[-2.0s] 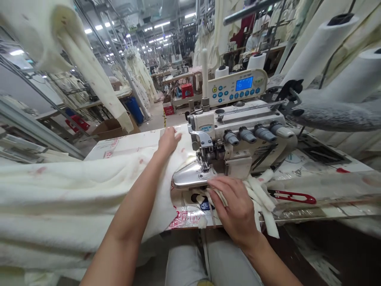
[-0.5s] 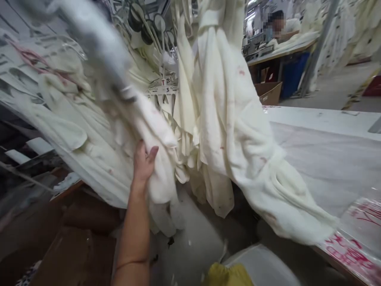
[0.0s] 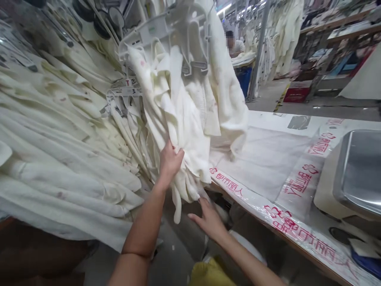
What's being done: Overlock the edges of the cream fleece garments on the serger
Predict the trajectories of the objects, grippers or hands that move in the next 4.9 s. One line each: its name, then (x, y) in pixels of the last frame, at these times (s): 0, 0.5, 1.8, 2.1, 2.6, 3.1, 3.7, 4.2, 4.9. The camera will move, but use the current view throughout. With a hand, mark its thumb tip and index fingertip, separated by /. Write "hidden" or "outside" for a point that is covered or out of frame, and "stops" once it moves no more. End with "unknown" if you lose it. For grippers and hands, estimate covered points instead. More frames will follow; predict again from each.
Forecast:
cream fleece garment: (179, 135) (203, 154) (248, 159) (268, 162) (267, 168) (263, 169) (286, 160) (280, 171) (280, 171)
left hand: (179, 149)/(177, 145) (263, 211)/(284, 171) outside outside outside outside outside outside outside
right hand: (194, 211)/(196, 197) (325, 201)/(278, 199) outside outside unknown

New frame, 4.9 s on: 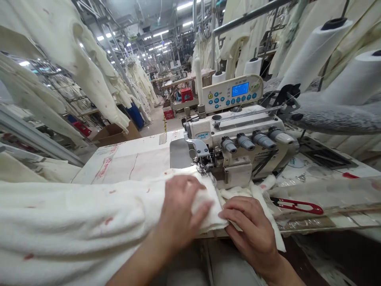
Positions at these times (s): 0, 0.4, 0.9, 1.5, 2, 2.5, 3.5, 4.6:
cream fleece garment: (101, 222) (102, 217) (95, 214) (95, 229) (73, 238) (71, 239) (68, 241) (67, 241)
left hand: (205, 191)/(204, 186) (189, 160)/(186, 159) (182, 142)/(180, 138) (217, 219)/(214, 214) (178, 236)/(170, 226) (175, 224)/(175, 222) (178, 230)/(179, 222) (152, 208)/(151, 203)
right hand: (231, 213)/(221, 214) (221, 194)/(216, 193) (217, 190)/(214, 186) (219, 190)/(212, 200) (198, 223)/(195, 225) (185, 224)/(190, 243) (187, 221)/(192, 240) (188, 237)/(184, 240)

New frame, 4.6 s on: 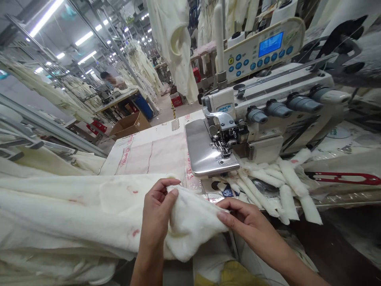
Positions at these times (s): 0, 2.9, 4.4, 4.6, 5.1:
cream fleece garment: (110, 216) (119, 178) (119, 178) (119, 178) hidden
cream fleece garment: hidden (57, 232) (123, 204) (132, 198) (140, 192)
left hand: (179, 187)/(176, 184) (36, 255)/(33, 252) (229, 161)/(227, 156) (219, 155)/(220, 158) (215, 153)/(218, 155)

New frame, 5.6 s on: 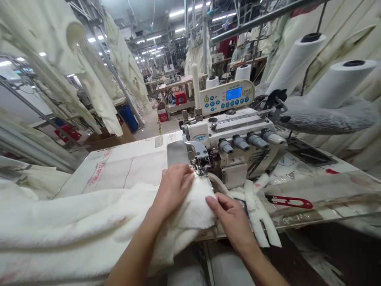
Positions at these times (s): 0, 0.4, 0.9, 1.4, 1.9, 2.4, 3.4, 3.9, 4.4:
cream fleece garment: (98, 230) (114, 220) (110, 224) (99, 242) (98, 240) (97, 224) (89, 252) (57, 266) (57, 266)
left hand: (192, 174)/(193, 177) (195, 175)/(194, 178) (198, 198)/(202, 188) (216, 225)/(222, 217) (192, 213)/(204, 193) (182, 184)/(193, 169) (238, 240)/(230, 242) unknown
right hand: (208, 195)/(213, 211) (215, 200)/(205, 184) (215, 202)/(216, 182) (223, 218)/(220, 191) (229, 212)/(220, 209) (214, 183)/(210, 181) (229, 187)/(220, 193) unknown

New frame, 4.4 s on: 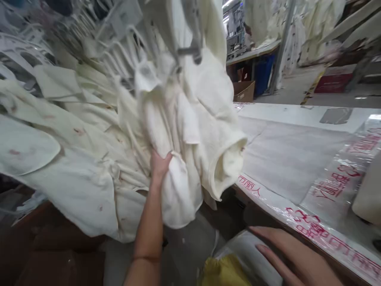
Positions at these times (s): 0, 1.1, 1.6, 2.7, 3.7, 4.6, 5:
cream fleece garment: (173, 155) (229, 174) (238, 151) (246, 161) (270, 162) (266, 168) (270, 170)
left hand: (167, 152)/(160, 146) outside unknown
right hand: (263, 250)/(252, 231) outside unknown

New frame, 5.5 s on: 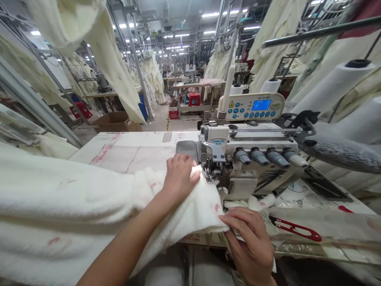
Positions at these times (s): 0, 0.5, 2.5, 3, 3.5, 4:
cream fleece garment: (98, 207) (87, 200) outside stops
cream fleece garment: hidden hidden outside (19, 231) (13, 250) outside
left hand: (197, 170)/(196, 168) (194, 151)/(191, 150) outside outside outside/(94, 279) (120, 179)/(148, 166)
right hand: (229, 222)/(221, 219) (221, 189)/(217, 185) outside/(126, 276) (128, 259)/(122, 250) outside/(132, 230) outside

